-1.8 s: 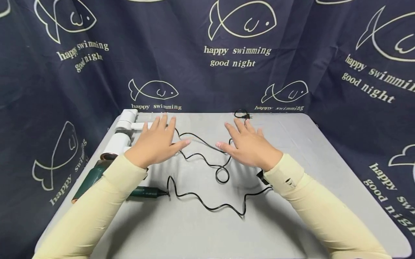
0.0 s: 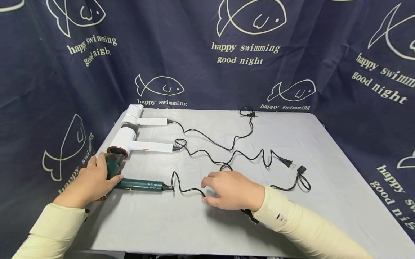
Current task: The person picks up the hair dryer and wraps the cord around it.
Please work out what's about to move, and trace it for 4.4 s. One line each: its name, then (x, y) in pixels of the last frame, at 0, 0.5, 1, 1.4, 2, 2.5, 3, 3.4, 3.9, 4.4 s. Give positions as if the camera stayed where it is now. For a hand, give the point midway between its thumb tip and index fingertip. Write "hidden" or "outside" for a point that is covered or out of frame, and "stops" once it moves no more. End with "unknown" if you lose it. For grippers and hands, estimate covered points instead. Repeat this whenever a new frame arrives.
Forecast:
dark green hair dryer with cord: (119, 183) (120, 182) (120, 183) (122, 178) (140, 154) (164, 129) (184, 116) (193, 107) (197, 104) (202, 111)
left hand: (113, 166) (106, 172) (104, 173) (106, 169) (123, 142) (139, 118) (158, 102) (168, 95) (179, 94) (188, 101)
right hand: (208, 195) (210, 200) (213, 197) (214, 190) (216, 172) (224, 148) (226, 139) (225, 139) (241, 112) (245, 112)

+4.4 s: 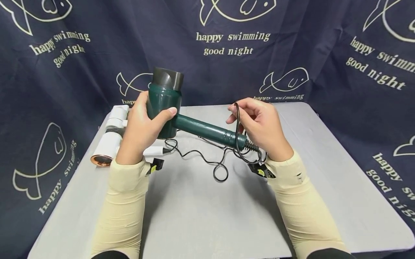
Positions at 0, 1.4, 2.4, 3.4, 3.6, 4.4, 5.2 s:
dark green hair dryer with cord: (179, 122) (149, 95) (168, 116) (165, 118) (161, 115) (153, 103) (160, 109)
left hand: (171, 101) (121, 83) (154, 93) (147, 92) (143, 90) (132, 85) (142, 87)
right hand: (235, 110) (219, 137) (249, 114) (238, 116) (236, 118) (224, 128) (233, 131)

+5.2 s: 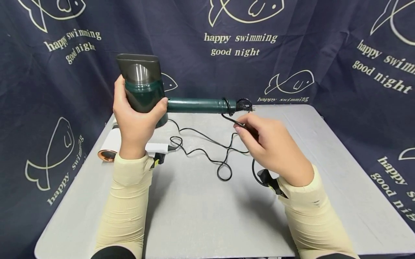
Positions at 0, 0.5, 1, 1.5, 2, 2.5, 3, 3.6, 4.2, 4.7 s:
dark green hair dryer with cord: (171, 105) (178, 115) (181, 122) (178, 119) (167, 106) (167, 104) (164, 102) (173, 109) (181, 119) (178, 124)
left hand: (155, 83) (168, 91) (171, 96) (166, 93) (151, 84) (149, 82) (146, 82) (158, 85) (168, 93) (167, 99)
right hand: (241, 129) (248, 128) (249, 133) (241, 131) (233, 130) (230, 133) (229, 136) (240, 137) (247, 140) (243, 141)

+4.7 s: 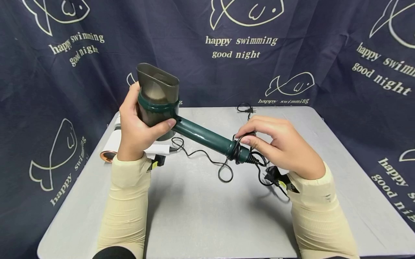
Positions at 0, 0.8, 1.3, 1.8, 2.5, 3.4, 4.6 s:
dark green hair dryer with cord: (180, 124) (169, 112) (168, 107) (165, 103) (179, 116) (179, 126) (168, 107)
left hand: (169, 101) (154, 89) (150, 83) (149, 82) (168, 92) (170, 99) (151, 84)
right hand: (244, 142) (234, 141) (230, 145) (233, 148) (242, 132) (247, 129) (226, 137)

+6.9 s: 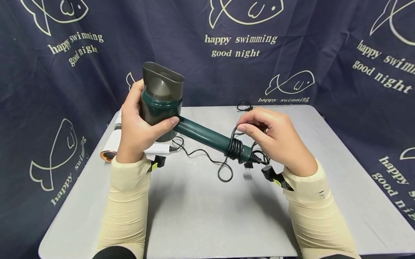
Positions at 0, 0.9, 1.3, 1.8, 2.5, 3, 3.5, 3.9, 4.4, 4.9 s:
dark green hair dryer with cord: (182, 125) (171, 112) (166, 107) (164, 102) (177, 113) (183, 121) (182, 126) (177, 121) (170, 112) (163, 104)
left hand: (172, 99) (155, 86) (149, 83) (145, 82) (164, 89) (172, 95) (173, 98) (166, 95) (154, 86) (145, 82)
right hand: (243, 128) (232, 130) (222, 139) (219, 147) (238, 130) (243, 125) (242, 125) (235, 126) (223, 133) (218, 140)

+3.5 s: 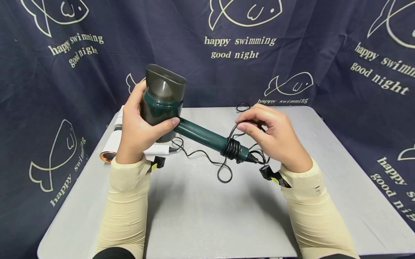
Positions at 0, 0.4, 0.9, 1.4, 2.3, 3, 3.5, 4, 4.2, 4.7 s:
dark green hair dryer with cord: (182, 127) (177, 121) (170, 113) (163, 105) (179, 115) (184, 129) (181, 128) (177, 126) (175, 123) (174, 117)
left hand: (173, 99) (166, 96) (154, 87) (145, 83) (166, 91) (177, 105) (169, 103) (163, 97) (162, 94) (162, 91)
right hand: (242, 126) (234, 126) (223, 133) (218, 140) (235, 133) (241, 126) (235, 130) (228, 139) (229, 140) (229, 133)

